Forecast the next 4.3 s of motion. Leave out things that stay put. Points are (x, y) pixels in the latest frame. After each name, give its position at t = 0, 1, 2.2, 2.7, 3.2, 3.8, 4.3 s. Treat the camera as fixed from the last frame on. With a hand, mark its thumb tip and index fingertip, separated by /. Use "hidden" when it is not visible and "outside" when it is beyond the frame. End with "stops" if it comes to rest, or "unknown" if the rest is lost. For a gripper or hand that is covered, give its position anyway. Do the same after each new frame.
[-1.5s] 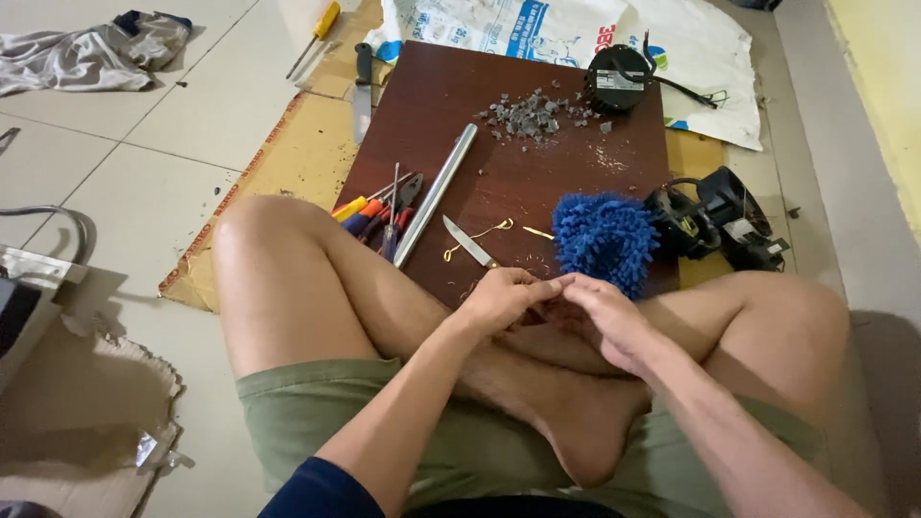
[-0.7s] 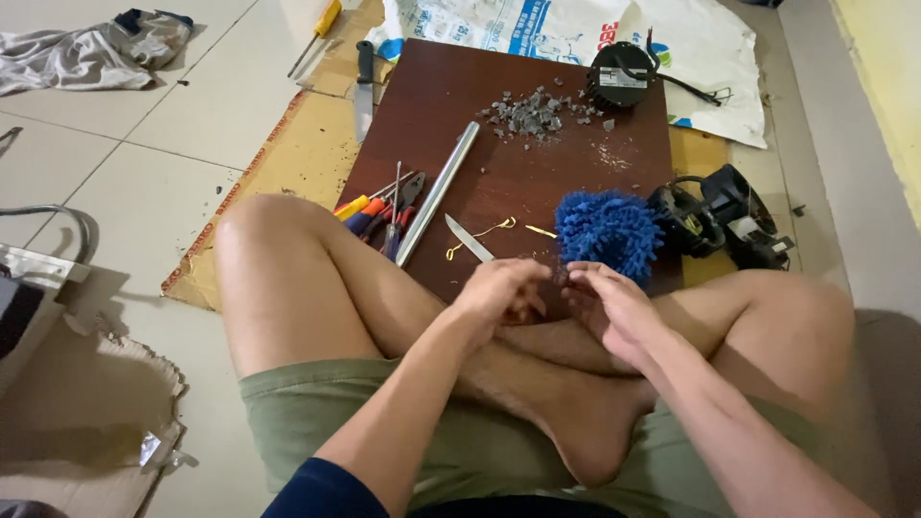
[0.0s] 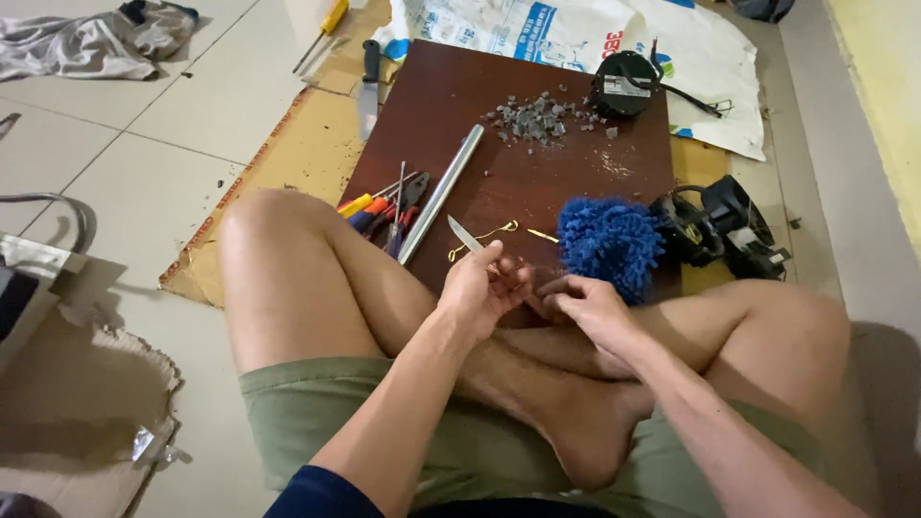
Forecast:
small dark coil core: (548, 298) (567, 280) (555, 298) (589, 277) (595, 283) (581, 283) (577, 285)
thin copper wire: (511, 285) (519, 287) (510, 288) (501, 290) (493, 310) (531, 311) (524, 304)
left hand: (501, 244)/(499, 254) (505, 241)/(512, 256) (501, 238)/(497, 259) (478, 234)/(476, 254) (531, 257)/(506, 256) (555, 285)/(554, 294) (524, 247)/(525, 264)
right hand: (553, 304)/(541, 290) (580, 281)/(574, 270) (558, 285)/(546, 301) (596, 272)/(599, 268) (601, 290)/(590, 273) (586, 289)/(587, 275) (583, 293)/(579, 273)

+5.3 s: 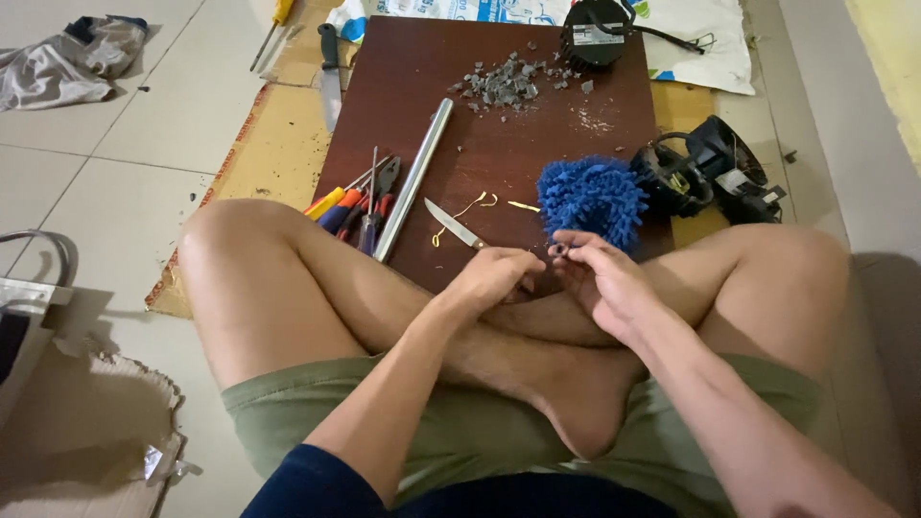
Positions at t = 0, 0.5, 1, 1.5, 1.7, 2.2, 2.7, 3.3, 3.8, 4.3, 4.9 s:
small dark coil core: (558, 249) (547, 254) (540, 256) (537, 259) (543, 259) (556, 251) (536, 266) (550, 256) (564, 243) (577, 252) (548, 265)
thin copper wire: (518, 289) (521, 284) (511, 281) (521, 277) (527, 286) (517, 274) (490, 266) (515, 287) (501, 282) (537, 288) (504, 270)
left hand: (542, 269)/(544, 281) (527, 266)/(526, 253) (521, 236)/(521, 248) (540, 274)/(526, 256) (545, 272)/(533, 268) (509, 255)/(509, 269) (482, 215)/(485, 231) (545, 256)/(539, 271) (504, 222)/(497, 243) (556, 270)/(545, 280) (507, 224)/(496, 247)
right hand: (569, 253)/(561, 236) (553, 253)/(552, 241) (544, 260)/(544, 246) (544, 259)/(538, 250) (549, 256)/(539, 250) (564, 258)/(558, 244) (548, 276)/(537, 251) (560, 261)/(549, 246) (573, 249)/(570, 234) (581, 244)/(566, 242) (550, 268)/(544, 258)

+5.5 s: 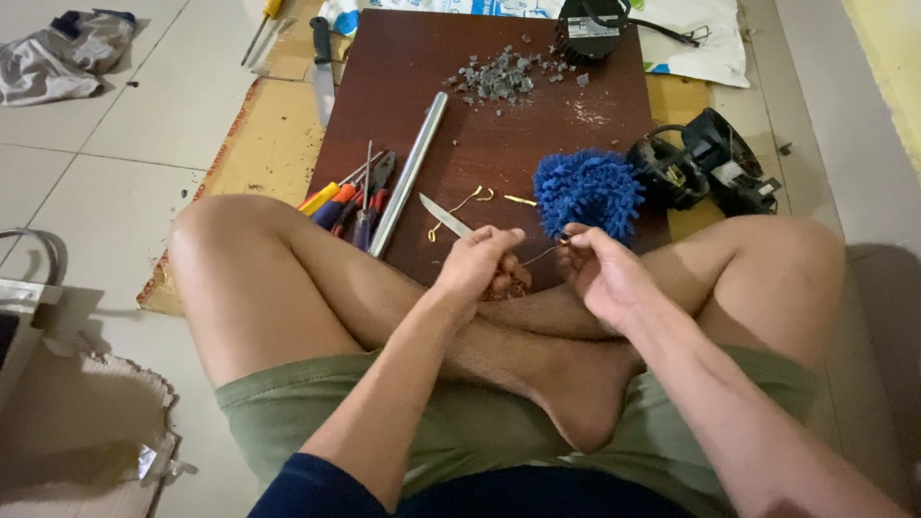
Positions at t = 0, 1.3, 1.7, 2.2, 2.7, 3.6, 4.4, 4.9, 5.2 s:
small dark coil core: (564, 239) (571, 239) (546, 259) (559, 245) (555, 257) (535, 257) (553, 249) (556, 247) (532, 271)
thin copper wire: (508, 282) (507, 281) (497, 267) (522, 278) (502, 277) (519, 281) (515, 274) (524, 275) (500, 275)
left hand: (523, 232)/(509, 249) (519, 244)/(516, 255) (498, 218)/(495, 235) (544, 251)/(525, 244) (509, 237)/(510, 249) (538, 266)/(525, 263) (505, 224)/(503, 239) (524, 256)/(524, 260) (502, 230)/(508, 234)
right hand: (573, 244)/(568, 230) (579, 241)/(574, 230) (542, 260)/(539, 249) (566, 244)/(567, 232) (561, 258)/(559, 248) (543, 267)/(538, 255) (561, 251)/(559, 241) (566, 248)/(564, 240) (541, 278)/(530, 267)

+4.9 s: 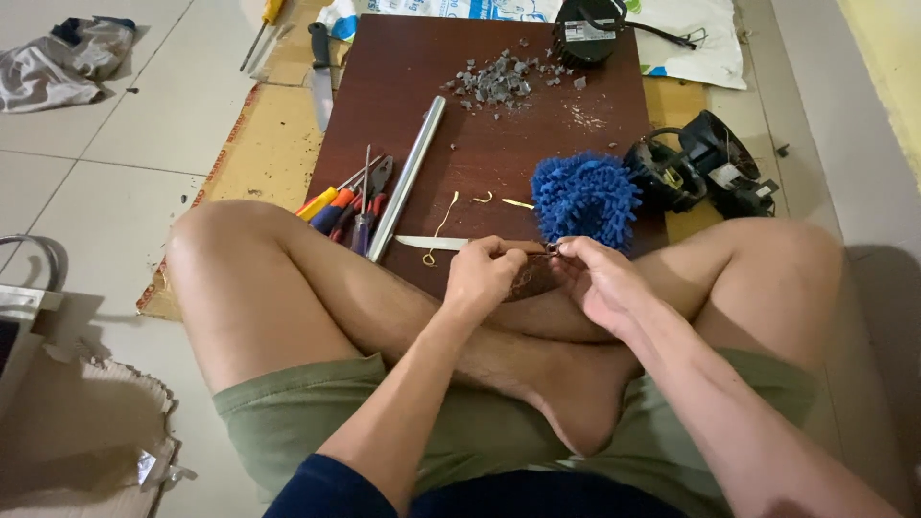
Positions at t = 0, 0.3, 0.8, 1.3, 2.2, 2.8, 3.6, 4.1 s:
small dark coil core: (553, 249) (529, 273) (538, 257) (548, 254) (554, 249) (562, 247) hidden hidden
thin copper wire: (521, 278) (497, 278) (525, 276) (504, 276) (529, 275) (525, 264) hidden hidden
left hand: (521, 259)/(521, 263) (498, 233)/(505, 237) (541, 275)/(532, 264) (497, 232)/(509, 236) (528, 257)/(521, 256) (523, 263)/(525, 267) (487, 281)/(482, 257) (553, 198)/(557, 230)
right hand: (563, 250)/(561, 243) (538, 280)/(528, 270) (541, 257)/(541, 250) (555, 257)/(557, 251) (561, 250)/(563, 243) (570, 248)/(568, 240) (580, 250)/(567, 232) (556, 209)/(507, 238)

